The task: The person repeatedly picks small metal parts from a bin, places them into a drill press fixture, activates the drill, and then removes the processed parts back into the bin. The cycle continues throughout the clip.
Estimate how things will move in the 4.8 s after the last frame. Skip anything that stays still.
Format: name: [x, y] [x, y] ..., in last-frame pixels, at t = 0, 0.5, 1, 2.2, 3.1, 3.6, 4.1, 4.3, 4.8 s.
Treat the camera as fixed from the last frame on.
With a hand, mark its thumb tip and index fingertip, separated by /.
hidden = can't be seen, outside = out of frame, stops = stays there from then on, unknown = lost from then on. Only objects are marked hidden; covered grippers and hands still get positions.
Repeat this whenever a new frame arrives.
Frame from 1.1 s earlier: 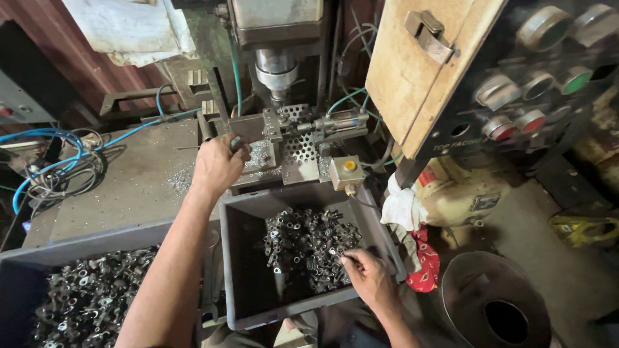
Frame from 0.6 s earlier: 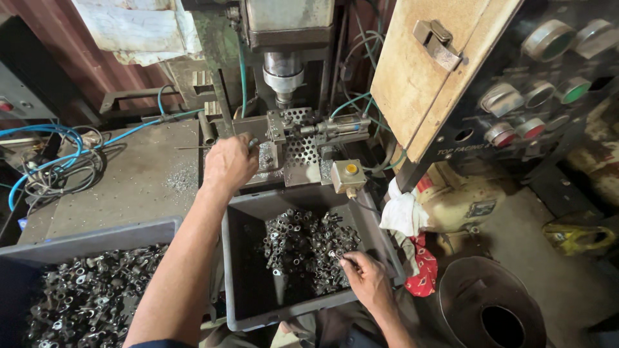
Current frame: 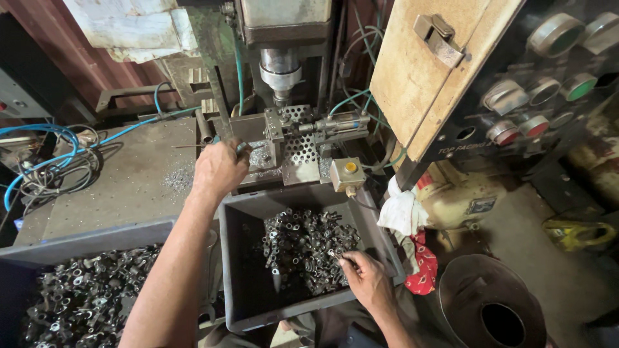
small metal part with shiny ring end: [335, 255] [345, 262] [351, 259] [354, 260] [355, 261] [351, 262] [351, 261] [331, 226] [306, 150]
small dark metal part: [242, 148] [237, 185] [249, 234] [263, 241] [263, 241] [260, 243] [261, 242] [264, 241] [267, 238]
left hand: [247, 150]/[242, 150] [242, 188]/[242, 184] [256, 235]/[256, 227] [263, 247]/[260, 238] [265, 247]/[261, 238] [262, 250]/[255, 243] [260, 250]/[255, 243] [263, 247]/[258, 241] [266, 247]/[261, 238]
right hand: [342, 262]/[346, 255] [343, 260]/[347, 256] [347, 258]/[352, 254] [347, 257]/[351, 253] [348, 258]/[353, 253] [344, 260]/[349, 255] [344, 259]/[347, 254] [340, 228]/[337, 226] [308, 142]/[308, 144]

